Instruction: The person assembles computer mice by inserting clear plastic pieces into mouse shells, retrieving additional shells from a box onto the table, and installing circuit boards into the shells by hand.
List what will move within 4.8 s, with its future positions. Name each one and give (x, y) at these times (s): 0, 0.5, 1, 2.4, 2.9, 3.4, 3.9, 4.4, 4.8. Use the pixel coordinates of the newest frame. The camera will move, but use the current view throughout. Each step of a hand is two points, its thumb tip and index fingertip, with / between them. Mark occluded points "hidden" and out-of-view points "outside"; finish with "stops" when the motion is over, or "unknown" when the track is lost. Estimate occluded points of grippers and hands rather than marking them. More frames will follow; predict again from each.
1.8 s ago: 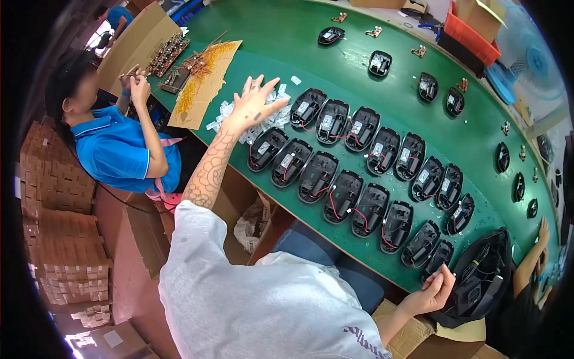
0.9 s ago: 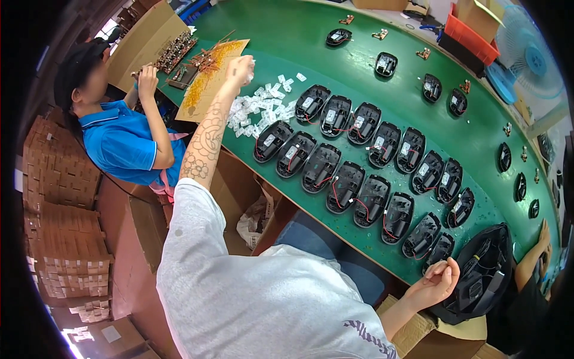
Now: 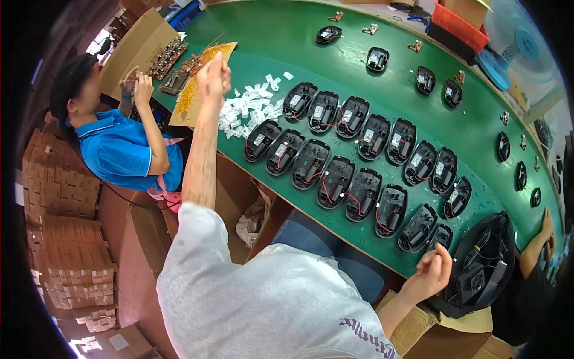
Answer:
handful of clear plastic pieces: (264, 126) (342, 248) (338, 270) (335, 271) (330, 269) (338, 275) (344, 262) stops
clear plastic piece: hidden hidden (371, 221) (306, 159) stops
clear plastic piece: hidden hidden hidden hidden hidden (357, 185) (336, 176) (332, 185) (330, 187)
left hand: (227, 60)/(229, 79) (354, 219)/(359, 237) (356, 251)/(356, 266) (350, 260)/(346, 276) (347, 240)/(354, 273) (356, 260)/(359, 277) (356, 254)/(364, 263) (355, 256)/(363, 264) (359, 249)/(363, 263)
right hand: (431, 257)/(433, 243) (340, 252)/(345, 231) (374, 228)/(379, 211) (326, 220)/(320, 211) (345, 267)/(342, 259) (360, 192)/(358, 179) (345, 179)/(342, 172) (347, 187)/(342, 179) (343, 189)/(339, 181)

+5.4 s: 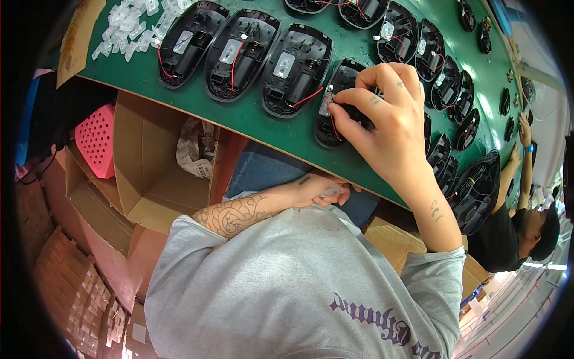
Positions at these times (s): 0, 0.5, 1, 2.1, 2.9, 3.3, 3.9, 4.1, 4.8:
clear plastic piece: (326, 104) (335, 95) (332, 98) (325, 104) (331, 98) (337, 101) stops
right hand: (342, 107)/(346, 100) (350, 98)/(356, 94) (349, 104)/(354, 89) (343, 116)/(346, 103) (345, 109)/(350, 96) (350, 115)/(349, 97) (340, 208)/(341, 200) (343, 209)/(345, 203) (348, 217)/(350, 203)

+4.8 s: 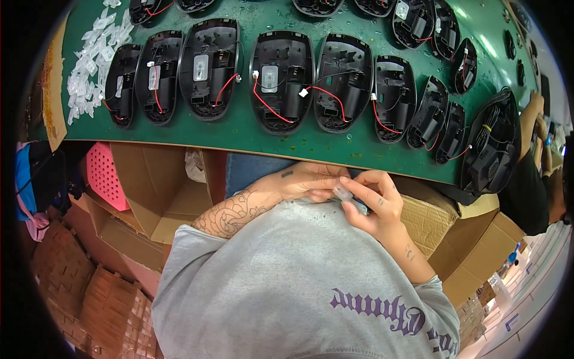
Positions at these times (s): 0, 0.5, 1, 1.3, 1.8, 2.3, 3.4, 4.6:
handful of clear plastic pieces: hidden hidden hidden hidden hidden hidden (335, 194) (331, 173)
clear plastic piece: (343, 192) (341, 201) (339, 210) (337, 216) (367, 70) (334, 76) (330, 78) (330, 78)
left hand: (341, 179)/(342, 186) (337, 195)/(343, 194) (323, 212)/(333, 210) (300, 184)/(308, 182) (340, 162)/(341, 160) (345, 159)/(345, 150) (349, 170)/(369, 174) (350, 155)/(355, 179)
right hand: (347, 197)/(341, 183) (347, 178)/(346, 162) (312, 163)/(315, 159) (343, 222)/(342, 214) (387, 78)/(387, 68) (353, 69)/(351, 59) (350, 197)/(354, 185) (399, 95)/(400, 87)

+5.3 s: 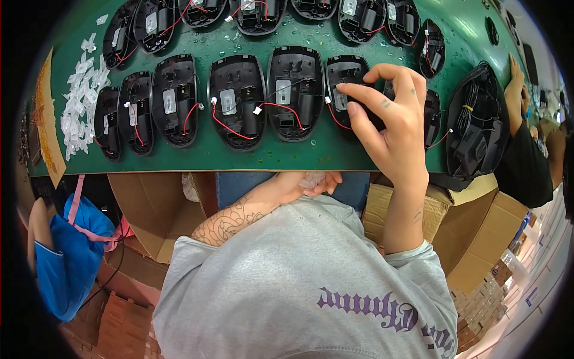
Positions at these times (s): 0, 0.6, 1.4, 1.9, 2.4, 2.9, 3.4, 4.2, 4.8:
handful of clear plastic pieces: (312, 180) (317, 193) (324, 197) (324, 195) (317, 186) (317, 186) (316, 186) (328, 188) (326, 186)
clear plastic piece: hidden hidden hidden (334, 192) (396, 146) (386, 96) (381, 101) stops
clear plastic piece: hidden hidden hidden hidden hidden hidden hidden (346, 186) (420, 126)
left hand: (326, 153)/(336, 180) (329, 165)/(355, 173) (339, 169)/(361, 169) (338, 164)/(362, 165) (332, 158)/(358, 175) unknown
right hand: (356, 106)/(347, 88) (342, 212)/(335, 203) (335, 197)/(338, 190) (347, 197)/(351, 190) (409, 156)/(410, 145) (404, 107)/(397, 92) (398, 125)/(389, 108) (350, 195)/(355, 185) (430, 130)/(427, 121)

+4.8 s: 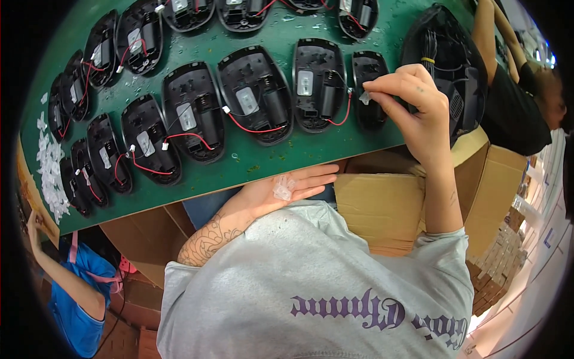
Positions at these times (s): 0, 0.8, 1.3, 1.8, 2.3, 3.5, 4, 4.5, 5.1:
clear plastic piece: (365, 97) (359, 77) (363, 81) stops
left hand: (292, 155)/(326, 160) (293, 153)/(325, 168) (238, 228)/(235, 220) (44, 160)/(44, 157) (42, 156)/(34, 142) (126, 17)/outside unknown
right hand: (381, 98)/(373, 89) (381, 97)/(368, 86) (395, 91)/(391, 80) (400, 90)/(398, 82) (396, 93)/(391, 84) (390, 82)/(386, 75) (416, 70)/(419, 57) unknown

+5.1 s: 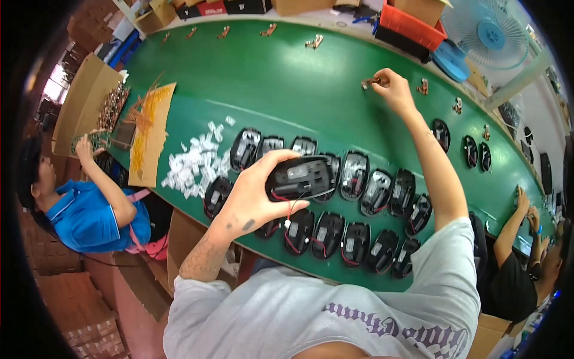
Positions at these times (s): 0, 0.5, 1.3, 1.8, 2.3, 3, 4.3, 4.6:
black mouse shell: (300, 179) (372, 241) (380, 259) (382, 262) (382, 264) (391, 263) stops
orange circuit board: (372, 83) (382, 236) (383, 252) (383, 255) (384, 258) (394, 256) stops
left hand: (301, 207)/(294, 160) (357, 259)/(369, 218) (364, 272)/(378, 234) (366, 277)/(383, 237) (374, 265)/(381, 243) (381, 263)/(386, 248) (374, 261)/(384, 250) (376, 266)/(388, 251)
right hand: (374, 89)/(375, 83) (394, 238)/(396, 225) (396, 255)/(393, 248) (392, 264)/(390, 248) (387, 263)/(390, 251) (392, 256)/(395, 243) stops

